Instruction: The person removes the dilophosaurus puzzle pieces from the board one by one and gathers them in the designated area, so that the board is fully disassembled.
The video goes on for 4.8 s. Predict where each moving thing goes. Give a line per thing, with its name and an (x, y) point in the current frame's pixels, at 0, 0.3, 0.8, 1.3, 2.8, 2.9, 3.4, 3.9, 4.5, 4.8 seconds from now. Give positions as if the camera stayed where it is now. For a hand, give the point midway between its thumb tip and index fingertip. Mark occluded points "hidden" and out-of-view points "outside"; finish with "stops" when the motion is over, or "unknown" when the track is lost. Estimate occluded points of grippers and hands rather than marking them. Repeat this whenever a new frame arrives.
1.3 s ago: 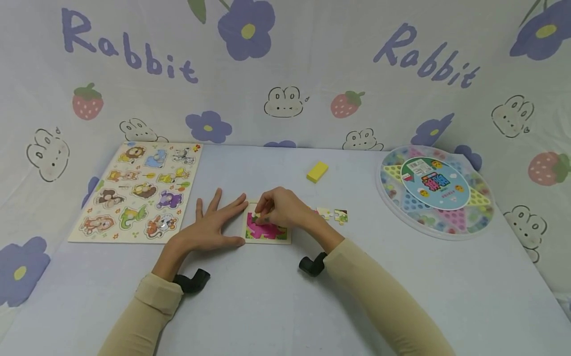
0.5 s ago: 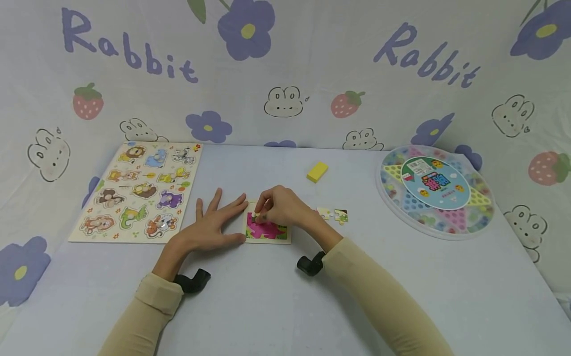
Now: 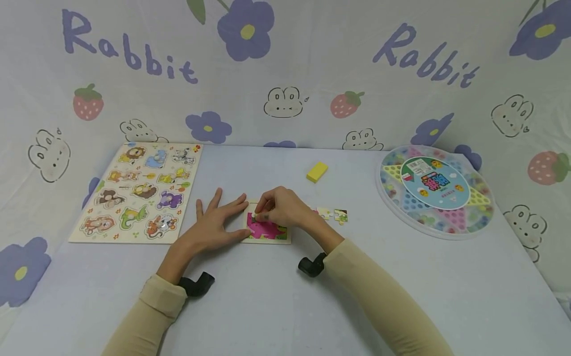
pink and green jigsaw edge piece: (254, 219) (255, 218) (255, 218) (269, 213) (305, 226) stops
right hand: (264, 213) (264, 213) (265, 212) (280, 206) (311, 219) (311, 219) (311, 221) (311, 220) (283, 212) (278, 212)

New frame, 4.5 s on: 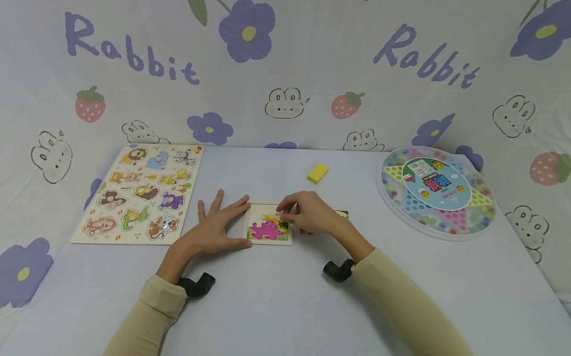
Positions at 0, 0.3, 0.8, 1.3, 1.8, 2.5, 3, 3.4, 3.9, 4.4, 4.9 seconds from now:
pink and yellow jigsaw piece with tabs: (269, 222) (269, 222) (269, 222) (269, 222) (269, 222) (269, 222) (275, 219) (292, 221) (319, 227) (325, 232) (324, 231)
right hand: (284, 213) (279, 213) (278, 214) (278, 213) (278, 212) (277, 210) (284, 208) (301, 209) (323, 216) (329, 220) (327, 220)

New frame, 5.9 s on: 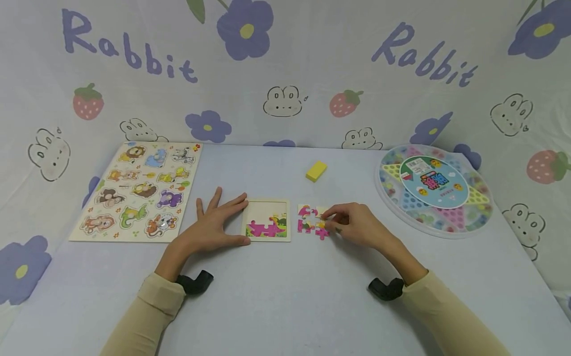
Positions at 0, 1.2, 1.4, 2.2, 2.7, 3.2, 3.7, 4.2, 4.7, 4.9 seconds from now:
yellow and green jigsaw edge piece: (280, 221) (280, 220) (280, 220) (279, 219) (279, 219) (281, 215) (308, 214) (337, 225) (341, 230) (341, 230)
right hand: (326, 219) (288, 217) (289, 217) (288, 213) (288, 213) (292, 209) (315, 210) (342, 219) (347, 222) (347, 223)

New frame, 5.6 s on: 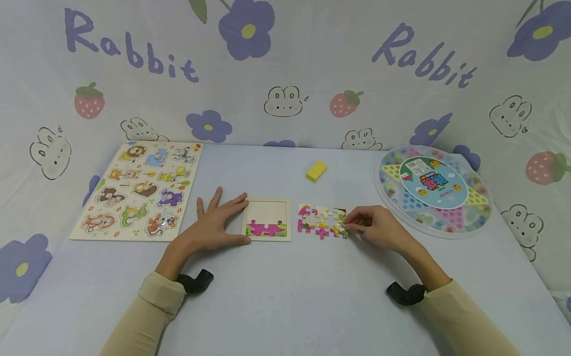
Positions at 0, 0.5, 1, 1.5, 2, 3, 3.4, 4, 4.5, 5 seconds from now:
right hand: (344, 223) (344, 223) (344, 223) (344, 223) (330, 218) (267, 221) (266, 222) (266, 222) (264, 220) (263, 218)

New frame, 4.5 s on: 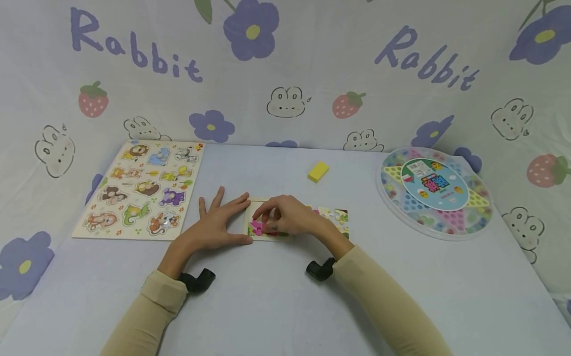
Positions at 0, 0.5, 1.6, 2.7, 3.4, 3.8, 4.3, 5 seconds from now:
pink and green jigsaw corner piece: (256, 228) (257, 228) (283, 228) (305, 243) stops
right hand: (266, 220) (265, 218) (292, 217) (310, 231) (310, 232) (310, 232) (309, 231) (290, 223)

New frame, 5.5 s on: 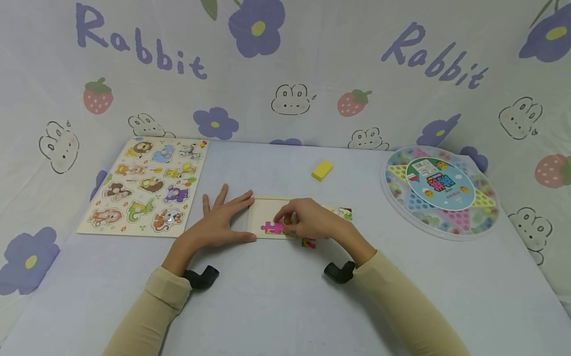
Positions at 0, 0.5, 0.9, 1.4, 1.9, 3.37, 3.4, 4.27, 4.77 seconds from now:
mostly pink jigsaw edge piece: (272, 228) (273, 228) (272, 228) (272, 228) (272, 228) (322, 238) (324, 239) (326, 244) (326, 244)
right hand: (285, 223) (285, 223) (285, 223) (285, 222) (285, 222) (329, 230) (330, 231) (333, 237) (333, 236)

